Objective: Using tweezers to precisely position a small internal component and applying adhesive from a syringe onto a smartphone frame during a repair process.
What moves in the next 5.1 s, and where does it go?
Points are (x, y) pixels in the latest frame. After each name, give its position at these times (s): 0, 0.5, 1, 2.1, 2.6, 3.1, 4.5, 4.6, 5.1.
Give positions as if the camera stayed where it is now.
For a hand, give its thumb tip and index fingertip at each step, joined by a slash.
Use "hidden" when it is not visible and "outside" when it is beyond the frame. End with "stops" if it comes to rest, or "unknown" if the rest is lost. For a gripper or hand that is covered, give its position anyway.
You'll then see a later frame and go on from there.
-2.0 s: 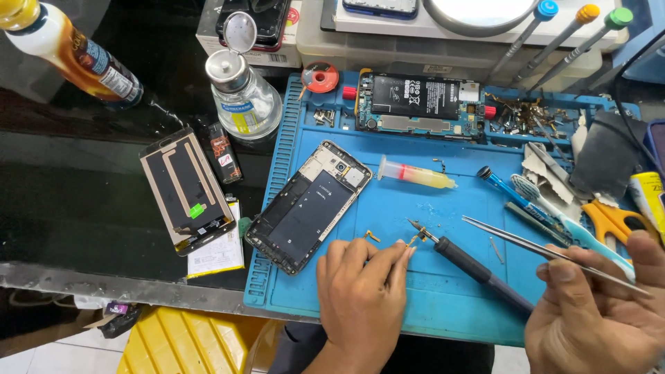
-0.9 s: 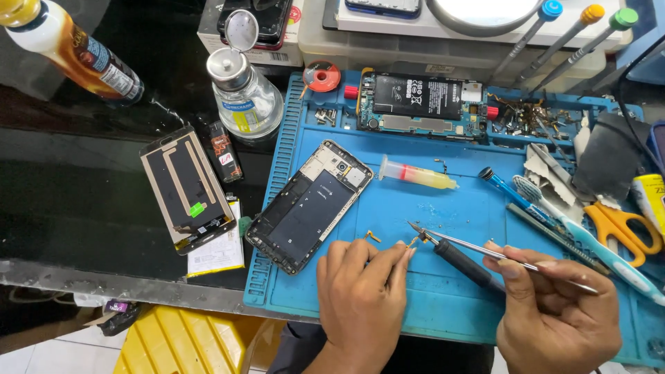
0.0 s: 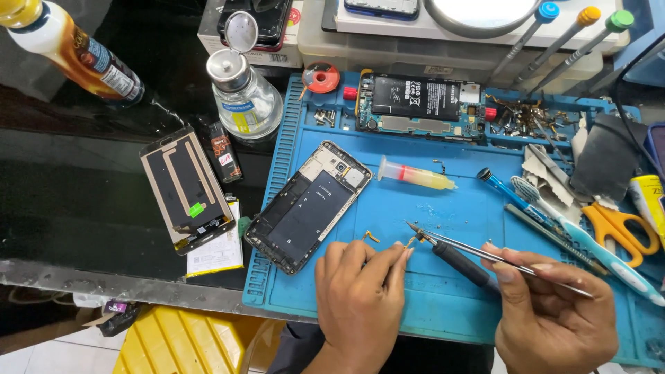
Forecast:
metal tweezers: (507, 263) (504, 265) (505, 265) (504, 265) (501, 270) (499, 271) (499, 276) stops
right hand: (503, 258)/(538, 268) (500, 259)/(535, 268) (501, 262)/(536, 270) (497, 261)/(532, 272) (492, 267)/(531, 280) (489, 270)/(530, 283) (486, 277)/(530, 291) stops

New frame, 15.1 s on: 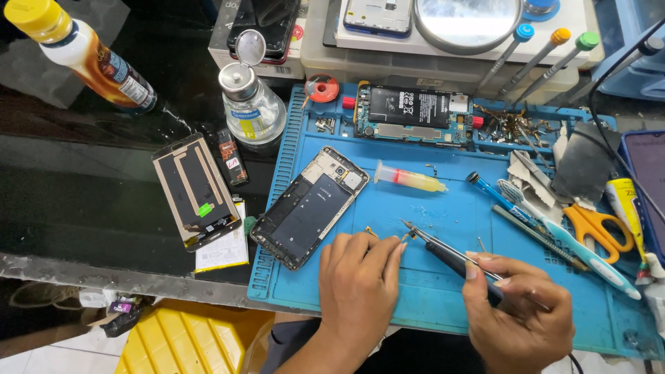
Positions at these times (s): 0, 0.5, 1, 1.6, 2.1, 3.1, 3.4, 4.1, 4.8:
metal tweezers: (482, 269) (483, 271) (481, 273) (483, 270) (481, 271) (484, 272) (488, 274) (491, 253) (504, 259)
small flex cable with black chip: (407, 236) (408, 236) (407, 236) (408, 236) (408, 236) (408, 236) (408, 237) (393, 229) (378, 234)
left hand: (400, 247)/(398, 242) (401, 247)/(399, 242) (403, 246)/(399, 242) (401, 248)/(399, 241) (401, 247)/(399, 242) (401, 247)/(399, 244) (402, 247)/(399, 243) (382, 242)/(382, 236) (365, 244)/(365, 238)
right hand: (468, 265)/(507, 285) (467, 265)/(505, 284) (465, 266)/(503, 285) (468, 265)/(508, 286) (465, 267)/(505, 286) (468, 266)/(510, 285) (470, 267)/(510, 286) (503, 258)/(546, 280) (523, 263)/(570, 283)

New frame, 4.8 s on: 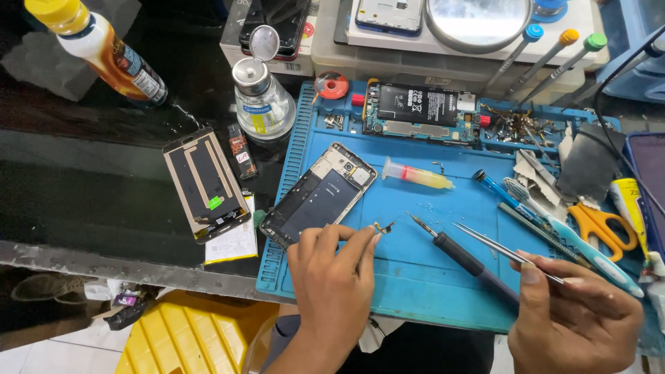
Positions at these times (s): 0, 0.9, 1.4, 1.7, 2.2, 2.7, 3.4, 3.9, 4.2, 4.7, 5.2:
metal tweezers: (511, 253) (516, 276) (525, 280) (528, 282) (537, 287) (536, 292) (524, 287) (526, 288) (526, 290) (537, 293) (542, 297)
small flex cable with black chip: (387, 229) (415, 248) (421, 265) (416, 276) (412, 273) (415, 276) (422, 282) stops
left hand: (374, 238)/(374, 232) (403, 255)/(400, 244) (409, 267)/(406, 255) (375, 258)/(408, 261) (437, 307)/(425, 281) (408, 302)/(404, 290) (430, 318)/(423, 290) (425, 313)/(422, 289) (427, 319)/(420, 293) (416, 292)/(426, 287) (411, 264)/(417, 253)
right hand: (530, 258)/(577, 277) (544, 282)/(593, 298) (555, 284)/(600, 297) (557, 285)/(602, 302) (560, 285)/(585, 301) (581, 331)/(566, 310) (554, 290)/(580, 291) (557, 291)/(599, 299) (555, 290)/(588, 299) (565, 295)/(600, 303) (566, 305)/(609, 303)

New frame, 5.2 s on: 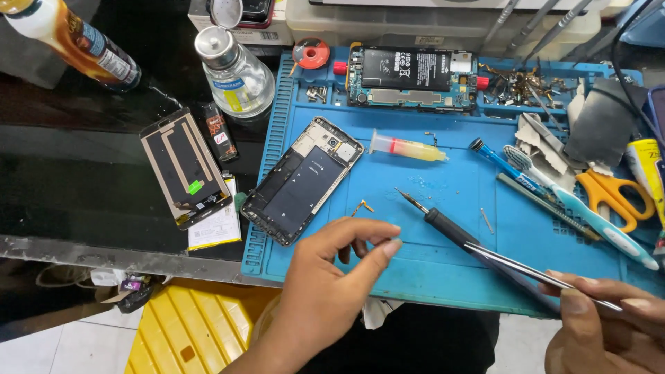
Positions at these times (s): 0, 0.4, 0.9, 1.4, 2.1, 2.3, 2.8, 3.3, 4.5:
metal tweezers: (542, 276) (529, 280) (527, 281) (526, 268) (523, 216) (503, 201) (493, 197) (500, 194) (496, 222)
small flex cable with black chip: (407, 262) (404, 260) (394, 256) (390, 244) (391, 218) (391, 216) (389, 216) (389, 217) (394, 204)
left hand: (393, 247)/(399, 235) (390, 262)/(400, 276) (389, 262)/(384, 261) (384, 252)/(380, 251) (387, 228)/(382, 227) (387, 229)/(381, 228) (387, 227)/(379, 227) (387, 228)/(380, 229) (393, 215)/(386, 214)
right hand: (569, 284)/(616, 281) (560, 285)/(609, 290) (558, 285)/(602, 286) (561, 273)/(606, 283) (515, 213)/(546, 223) (493, 206)/(523, 209) (482, 197)/(506, 205) (493, 196)/(514, 205) (500, 223)/(533, 235)

